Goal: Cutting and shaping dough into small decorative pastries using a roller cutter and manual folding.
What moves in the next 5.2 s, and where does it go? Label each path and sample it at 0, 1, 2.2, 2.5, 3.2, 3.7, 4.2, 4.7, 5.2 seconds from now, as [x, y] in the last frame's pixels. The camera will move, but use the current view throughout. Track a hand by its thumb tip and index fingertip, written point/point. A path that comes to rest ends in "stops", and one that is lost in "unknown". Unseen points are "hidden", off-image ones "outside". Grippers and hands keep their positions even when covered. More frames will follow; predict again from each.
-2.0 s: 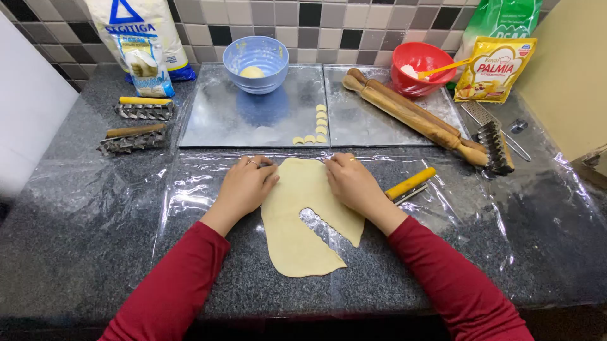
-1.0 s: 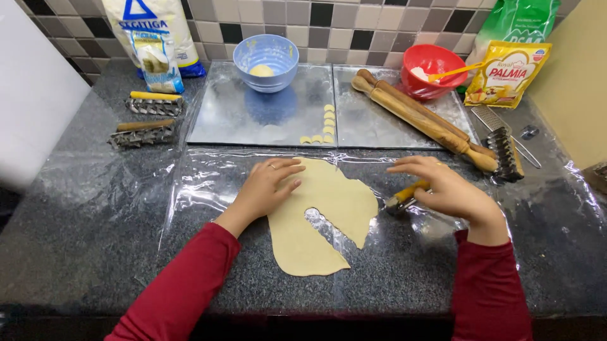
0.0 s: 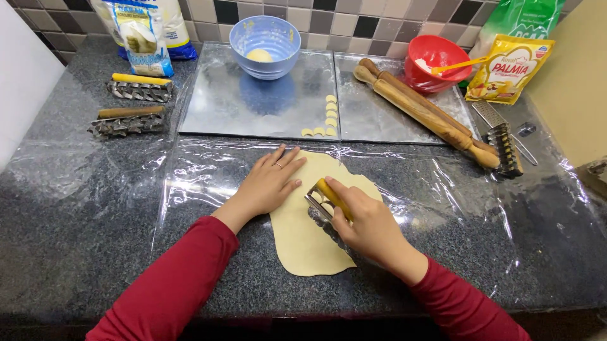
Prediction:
yellow-handled roller cutter: [326, 201] [315, 207] [314, 206] [323, 202] [429, 181] [411, 174] stops
right hand: [335, 208]/[326, 180] [332, 219]/[316, 191] [331, 218]/[314, 189] [337, 205]/[325, 180] [372, 166]/[371, 159] [321, 203]/[318, 199] [317, 204]/[317, 200] [314, 205]/[316, 203] [311, 206]/[314, 203]

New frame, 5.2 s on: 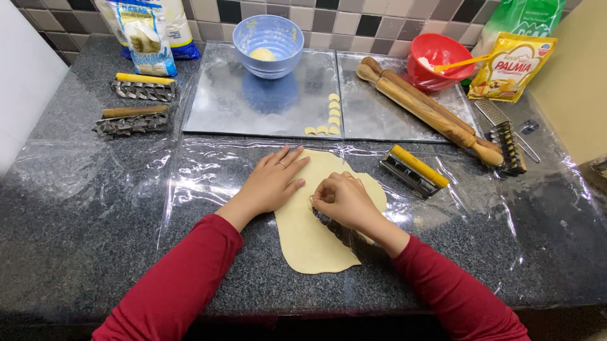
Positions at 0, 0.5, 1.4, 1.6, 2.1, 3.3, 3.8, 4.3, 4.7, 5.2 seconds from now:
small crescent dough piece: [312, 199] [310, 200] [320, 189] [319, 183] [321, 182] [320, 122] stops
left hand: [302, 182]/[308, 160] [301, 181]/[308, 160] [310, 173]/[312, 169] [319, 186]/[315, 179] [320, 186]/[318, 175] [323, 117]/[317, 123] [325, 117]/[321, 122] [325, 118]/[320, 121] [325, 118]/[325, 120] [321, 124]/[319, 128]
right hand: [315, 203]/[318, 201] [313, 203]/[311, 199] [326, 184]/[326, 173] [323, 185]/[323, 173] [325, 189]/[324, 177] [323, 195]/[318, 182] [319, 198]/[316, 186] [319, 200]/[314, 189] [317, 201]/[314, 191] [366, 159]/[366, 144]

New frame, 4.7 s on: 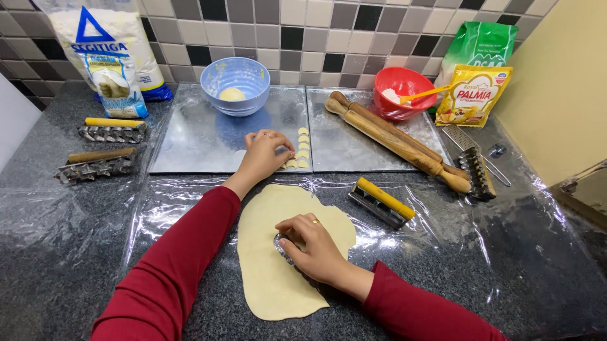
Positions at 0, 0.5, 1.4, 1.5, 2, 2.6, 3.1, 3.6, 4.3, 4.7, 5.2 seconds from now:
yellow-handled roller cutter: [381, 203] [381, 203] [278, 238] [278, 239] [273, 238] [271, 238] [272, 239] [366, 192] [374, 204] stops
left hand: [293, 153]/[294, 154] [284, 161]/[283, 164] [261, 224]/[272, 209] stops
right hand: [281, 241]/[278, 230] [326, 196]/[324, 182] [289, 244]/[283, 216] [289, 244]/[281, 215] [288, 242]/[273, 217] [289, 240]/[270, 217] [286, 241]/[273, 218] [365, 194]/[374, 184] [280, 234]/[276, 230] [280, 234]/[280, 228] [278, 233]/[281, 228]

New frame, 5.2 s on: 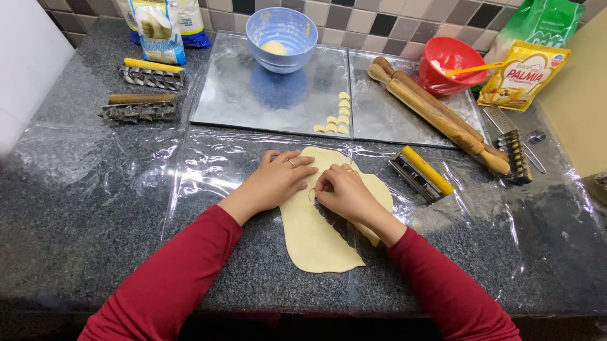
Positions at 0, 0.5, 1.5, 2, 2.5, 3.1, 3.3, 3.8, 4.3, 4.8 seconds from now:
left hand: [304, 184]/[314, 172] [304, 185]/[314, 172] [304, 185]/[314, 172] [304, 185]/[314, 172] [304, 185]/[315, 172] [312, 194]/[313, 190] [316, 193]/[311, 191] [315, 190]/[312, 189] [315, 191]/[312, 192] [307, 199]/[311, 182]

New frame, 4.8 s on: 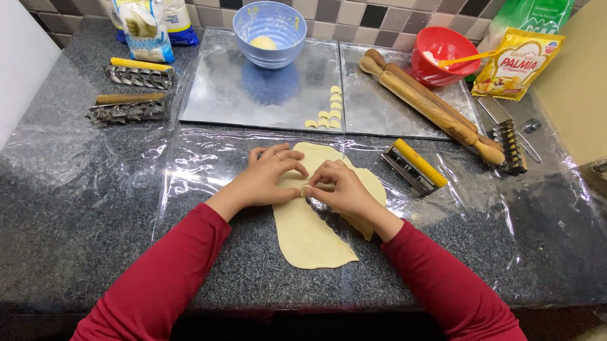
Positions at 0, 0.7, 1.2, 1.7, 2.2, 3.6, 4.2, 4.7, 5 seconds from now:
small crescent dough piece: [304, 190] [312, 178] [313, 177] [312, 174] [313, 174] [325, 106] stops
left hand: [299, 195]/[303, 178] [312, 204]/[310, 173] [308, 178]/[311, 176] [307, 173]/[310, 171] [310, 173]/[311, 170] [323, 102]/[324, 104] [322, 105]/[322, 97] [320, 103]/[321, 100] [314, 80]/[315, 78]
right hand: [308, 192]/[310, 186] [318, 180]/[315, 179] [315, 183]/[310, 178] [314, 181]/[310, 174] [315, 181]/[311, 176] [305, 192]/[301, 180] [305, 192]/[301, 185] [305, 193]/[302, 187] [310, 186]/[306, 183]

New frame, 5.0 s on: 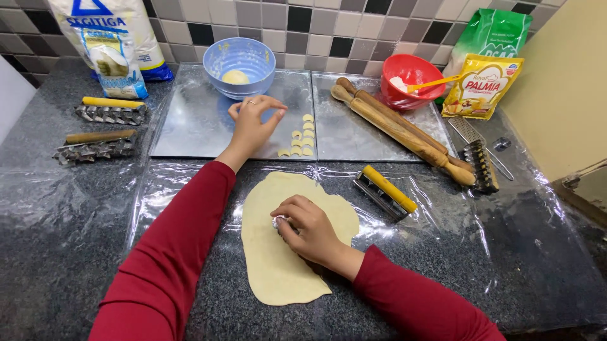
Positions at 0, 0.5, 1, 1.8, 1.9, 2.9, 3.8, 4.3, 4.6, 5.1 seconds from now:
yellow-handled roller cutter: [385, 193] [385, 193] [372, 172] [273, 220] [273, 221] [270, 219] [366, 174] [374, 192] stops
left hand: [284, 112]/[285, 110] [264, 156]/[266, 143] [266, 219]/[271, 187] [265, 233]/[271, 191] stops
right hand: [279, 219]/[274, 216] [340, 171]/[341, 158] [378, 175]/[384, 164] [283, 225]/[280, 199] [282, 224]/[280, 199] [279, 225]/[278, 201] [369, 181]/[382, 159] [276, 217]/[273, 214] [277, 216]/[277, 211] [275, 217]/[279, 212]

